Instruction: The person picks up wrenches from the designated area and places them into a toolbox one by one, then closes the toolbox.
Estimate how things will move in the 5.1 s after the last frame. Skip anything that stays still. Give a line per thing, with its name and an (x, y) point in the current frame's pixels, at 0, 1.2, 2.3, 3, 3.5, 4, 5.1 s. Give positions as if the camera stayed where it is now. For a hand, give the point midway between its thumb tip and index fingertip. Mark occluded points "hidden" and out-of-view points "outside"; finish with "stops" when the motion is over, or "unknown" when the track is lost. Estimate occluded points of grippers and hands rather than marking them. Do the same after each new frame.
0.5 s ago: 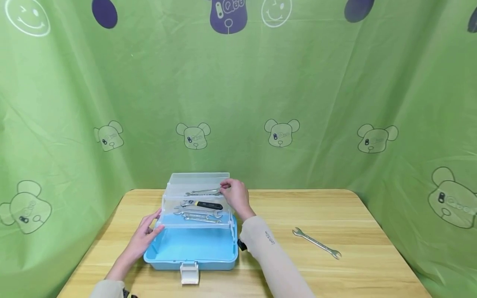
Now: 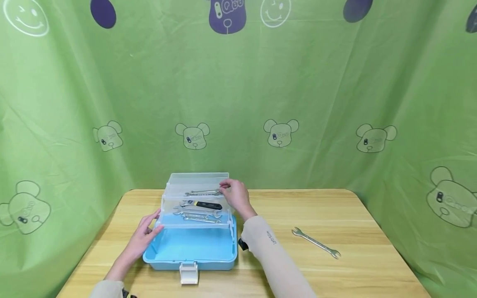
long silver open-end wrench: (316, 243) (316, 243) (314, 242) (312, 241) (310, 237) (308, 232) (306, 226)
right hand: (231, 186) (315, 231) (342, 253) (342, 254) (338, 244) (333, 234) (330, 225)

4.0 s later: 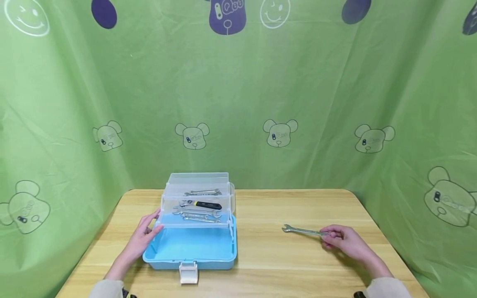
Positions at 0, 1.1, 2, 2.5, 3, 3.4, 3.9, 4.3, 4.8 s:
long silver open-end wrench: (307, 232) (305, 226) (296, 210) (286, 200) (266, 185) (244, 180) (230, 179) (224, 179) (217, 179)
right hand: (332, 234) (329, 224) (325, 213) (315, 202) (291, 186) (269, 179) (253, 177) (247, 177) (242, 176)

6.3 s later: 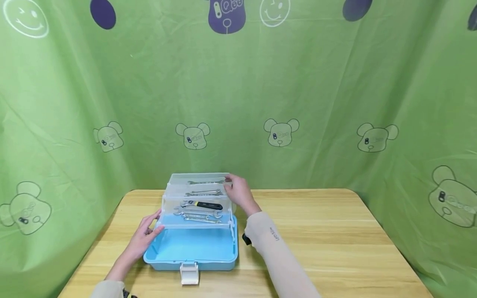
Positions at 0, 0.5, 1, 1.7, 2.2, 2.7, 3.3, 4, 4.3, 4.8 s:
left hand: (176, 215) (176, 215) (172, 210) (176, 200) (178, 202) (178, 201) (178, 198) (171, 191) (171, 188) (169, 185)
right hand: (237, 179) (239, 179) (248, 184) (247, 193) (246, 195) (246, 195) (247, 190) (248, 183) (249, 180) (246, 176)

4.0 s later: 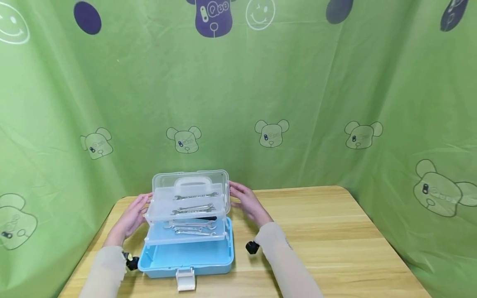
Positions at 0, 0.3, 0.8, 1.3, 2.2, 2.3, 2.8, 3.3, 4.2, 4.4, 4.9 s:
blue toolbox with clear lid: (188, 234) (188, 234) (187, 235) (186, 236) (186, 239) stops
left hand: (164, 195) (163, 193) (161, 190) (157, 195) (156, 206) (155, 209) (156, 218) (157, 228) (156, 241) (156, 240) (158, 236)
right hand: (241, 184) (242, 181) (238, 177) (236, 183) (237, 197) (237, 199) (236, 209) (237, 219) (235, 229) stops

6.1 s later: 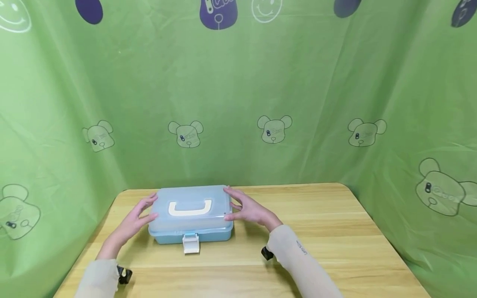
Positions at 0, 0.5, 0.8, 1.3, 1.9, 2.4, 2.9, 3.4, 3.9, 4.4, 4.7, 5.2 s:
left hand: (171, 204) (188, 204) stops
right hand: (237, 201) (237, 201) (237, 202) (243, 215) (212, 244) (210, 246) (208, 245) (208, 240) (206, 231) stops

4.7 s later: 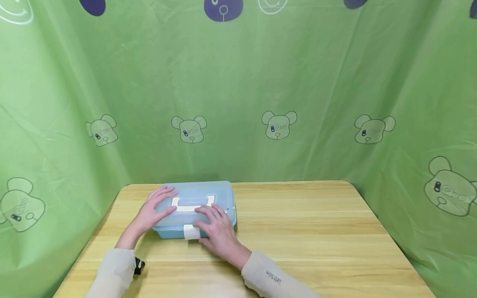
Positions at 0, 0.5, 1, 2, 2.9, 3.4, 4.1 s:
right hand: (209, 231) (209, 230) (207, 227) (204, 226) (206, 227) (207, 217) (207, 214)

